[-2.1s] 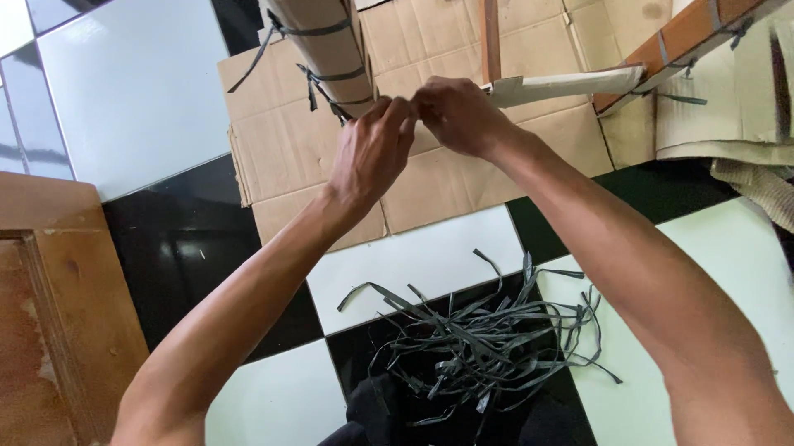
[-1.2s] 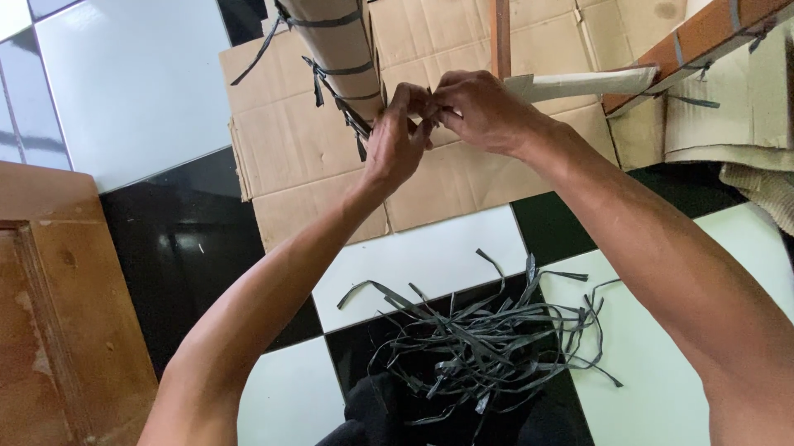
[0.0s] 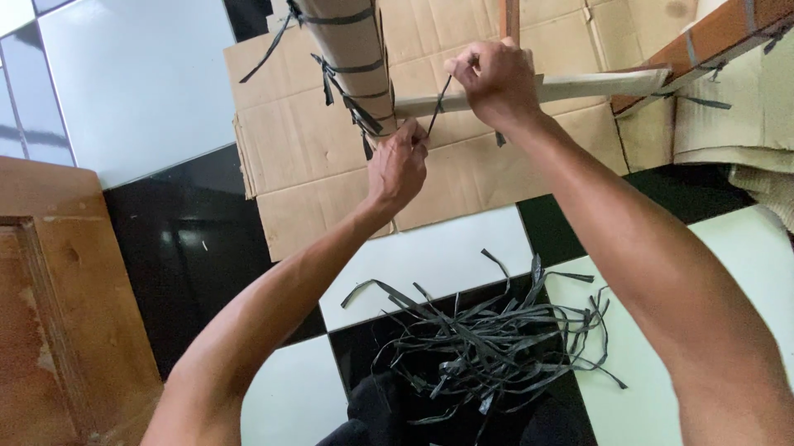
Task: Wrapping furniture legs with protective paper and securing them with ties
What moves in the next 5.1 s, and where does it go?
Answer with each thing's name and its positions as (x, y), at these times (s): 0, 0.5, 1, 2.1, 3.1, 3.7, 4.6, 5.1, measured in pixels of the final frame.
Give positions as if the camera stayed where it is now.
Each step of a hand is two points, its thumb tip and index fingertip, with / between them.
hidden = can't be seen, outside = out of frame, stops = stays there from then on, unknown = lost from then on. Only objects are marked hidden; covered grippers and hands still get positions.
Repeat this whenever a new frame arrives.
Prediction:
black plastic tie: (438, 105) (434, 102) (434, 103) (446, 99) (443, 100) (445, 103) (448, 99) (455, 102)
left hand: (419, 141)/(421, 143) (422, 144)/(423, 146) (422, 146)/(422, 151) (444, 93)/(441, 86) (433, 88)/(429, 74) (441, 90)/(444, 89) (442, 87)/(439, 87) (451, 101)/(439, 75)
right hand: (447, 63)/(461, 77) (446, 72)/(466, 80) (441, 72)/(447, 91) (440, 99)/(438, 109) (442, 89)/(448, 100) (448, 95)/(447, 83) (452, 92)/(455, 84) (460, 98)/(467, 98)

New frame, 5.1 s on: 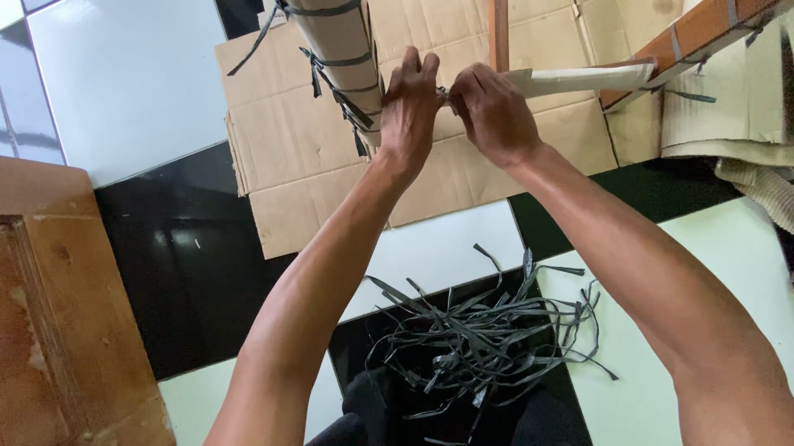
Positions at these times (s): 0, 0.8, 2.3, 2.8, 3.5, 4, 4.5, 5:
black plastic tie: (444, 97) (454, 82) stops
black plastic tie: hidden hidden hidden hidden (537, 258) (549, 267) (538, 230) (579, 158)
left hand: (441, 97)/(429, 72) (421, 114)/(451, 67) (431, 123)/(451, 106) (435, 123)/(464, 105) (401, 209)/(413, 196) (431, 225)/(449, 202) (495, 246)/(501, 254) (497, 184)/(499, 185)
right hand: (451, 94)/(457, 94) (579, 241)/(579, 235) (570, 314)/(559, 301) (576, 299)/(567, 289) (539, 275)/(539, 271) (560, 262)/(559, 259) (571, 236)/(568, 223) (629, 187)/(619, 200)

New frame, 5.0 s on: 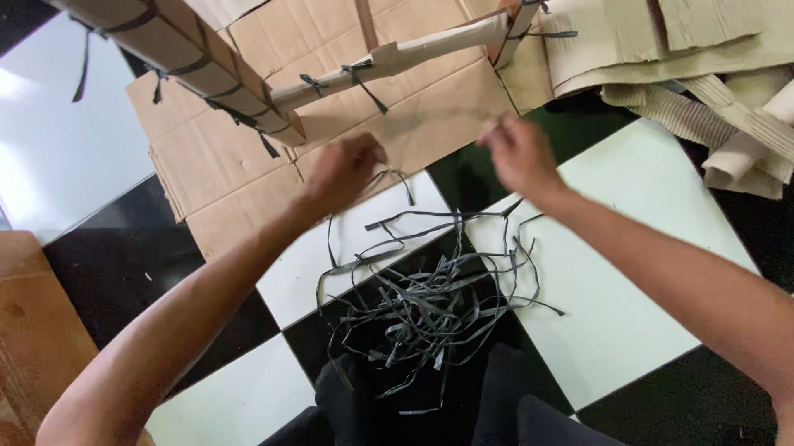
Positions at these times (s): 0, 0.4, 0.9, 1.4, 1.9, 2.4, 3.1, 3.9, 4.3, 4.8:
black plastic tie: (440, 114) (512, 106) (454, 60) (453, 66) (448, 79) (451, 70) (415, 59) (417, 28) stops
left hand: (377, 157)/(381, 158) (439, 66)/(438, 28) (455, 35)/(439, 28) (447, 25)/(442, 23) (440, 37)/(428, 37) (446, 20)/(435, 22) (412, 25)/(412, 21) (419, 24)/(421, 14) (415, 7)/(417, 6) (418, 8)/(413, 12)
right hand: (488, 127)/(487, 142) (509, 129)/(499, 142) (450, 63)/(440, 67) (460, 10)/(436, 33) (450, 24)/(434, 44) (447, 13)/(433, 41) (411, 68)/(404, 90) outside/(423, 11) (413, 21)/(413, 21) (418, 14)/(413, 24)

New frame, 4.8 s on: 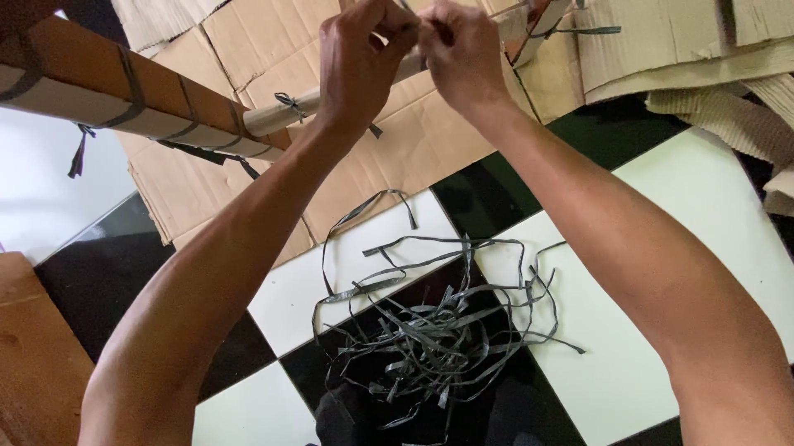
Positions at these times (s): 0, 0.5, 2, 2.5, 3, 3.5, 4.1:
black plastic tie: (419, 37) (426, 41) (421, 58) (427, 57) (424, 63) (432, 63) (426, 64)
left hand: (418, 22)/(409, 31) (436, 9)/outside (424, 29)/(419, 28) outside/(396, 10) outside (437, 28)/(436, 25) (427, 18)/(420, 22)
right hand: (421, 21)/(415, 33) (418, 34)/(408, 41) (408, 38)/(422, 33) (431, 91)/(443, 100) (445, 116)/(449, 115) (477, 67)/(464, 83) (460, 87)/(461, 70)

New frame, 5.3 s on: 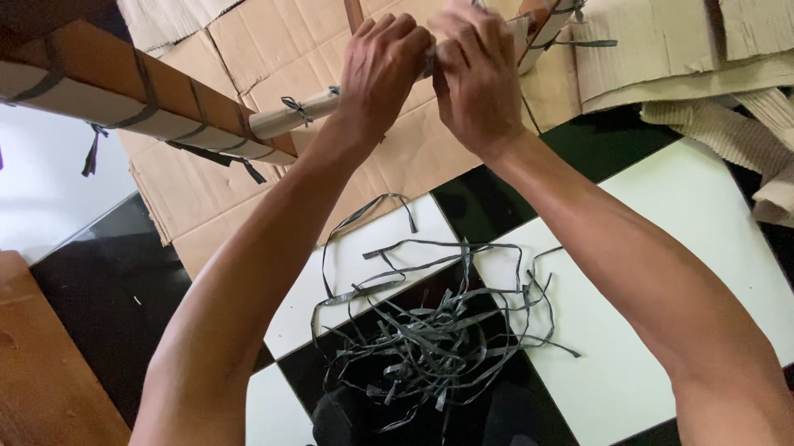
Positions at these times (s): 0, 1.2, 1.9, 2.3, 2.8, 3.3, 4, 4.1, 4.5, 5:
black plastic tie: (431, 59) (421, 34) (430, 46) (433, 57) (450, 38) stops
black plastic tie: (442, 243) (442, 243) (442, 243) (442, 243) (442, 243) (493, 233) (570, 203) (500, 268) (347, 373) (516, 152)
left hand: (432, 46)/(427, 43) (421, 49)/(417, 43) (414, 41)/(407, 38) (403, 45)/(401, 29) (297, 256)/(297, 240) (306, 282)/(310, 264) (345, 286)/(350, 265) (365, 282)/(373, 252) (423, 301)/(418, 265) (379, 147)/(379, 133)
right hand: (425, 55)/(430, 45) (431, 38)/(426, 47) (437, 47)/(448, 60) (462, 84)/(472, 89) (596, 167)/(594, 165) (524, 212)/(530, 208) (575, 137)/(560, 135) (531, 170)/(503, 151) (385, 280)/(382, 289) (499, 144)/(482, 160)

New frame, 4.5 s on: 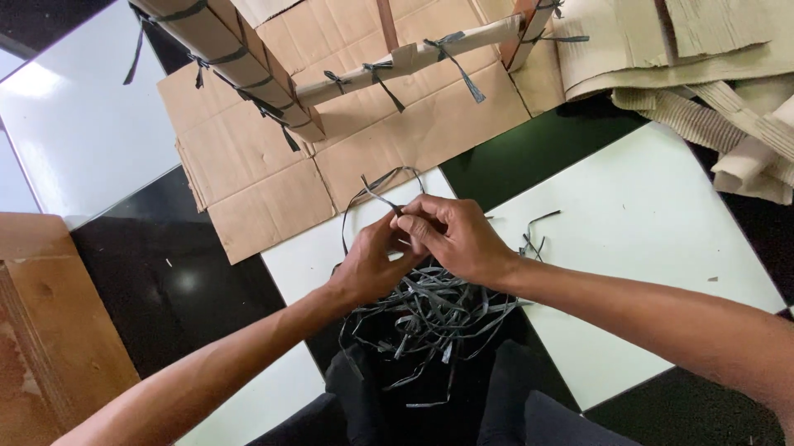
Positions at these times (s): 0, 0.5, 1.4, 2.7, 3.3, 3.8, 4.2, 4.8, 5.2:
black plastic tie: (395, 208) (494, 97) (505, 36) outside (473, 26) (479, 26) (485, 25) outside (495, 4)
left hand: (426, 250)/(422, 223) (396, 123)/(394, 117) (464, 56)/(460, 53) (473, 19)/(472, 19) (460, 28)/(455, 26) (470, 31)/(465, 27) (467, 28)/(465, 22) outside/(465, 10) outside
right hand: (400, 216)/(396, 228) (484, 135)/(471, 150) (488, 49)/(480, 59) outside/(503, 10) (478, 67)/(465, 77) (465, 53)/(462, 55) (482, 64)/(476, 59) (495, 53)/(494, 35) (479, 85)/(479, 65)

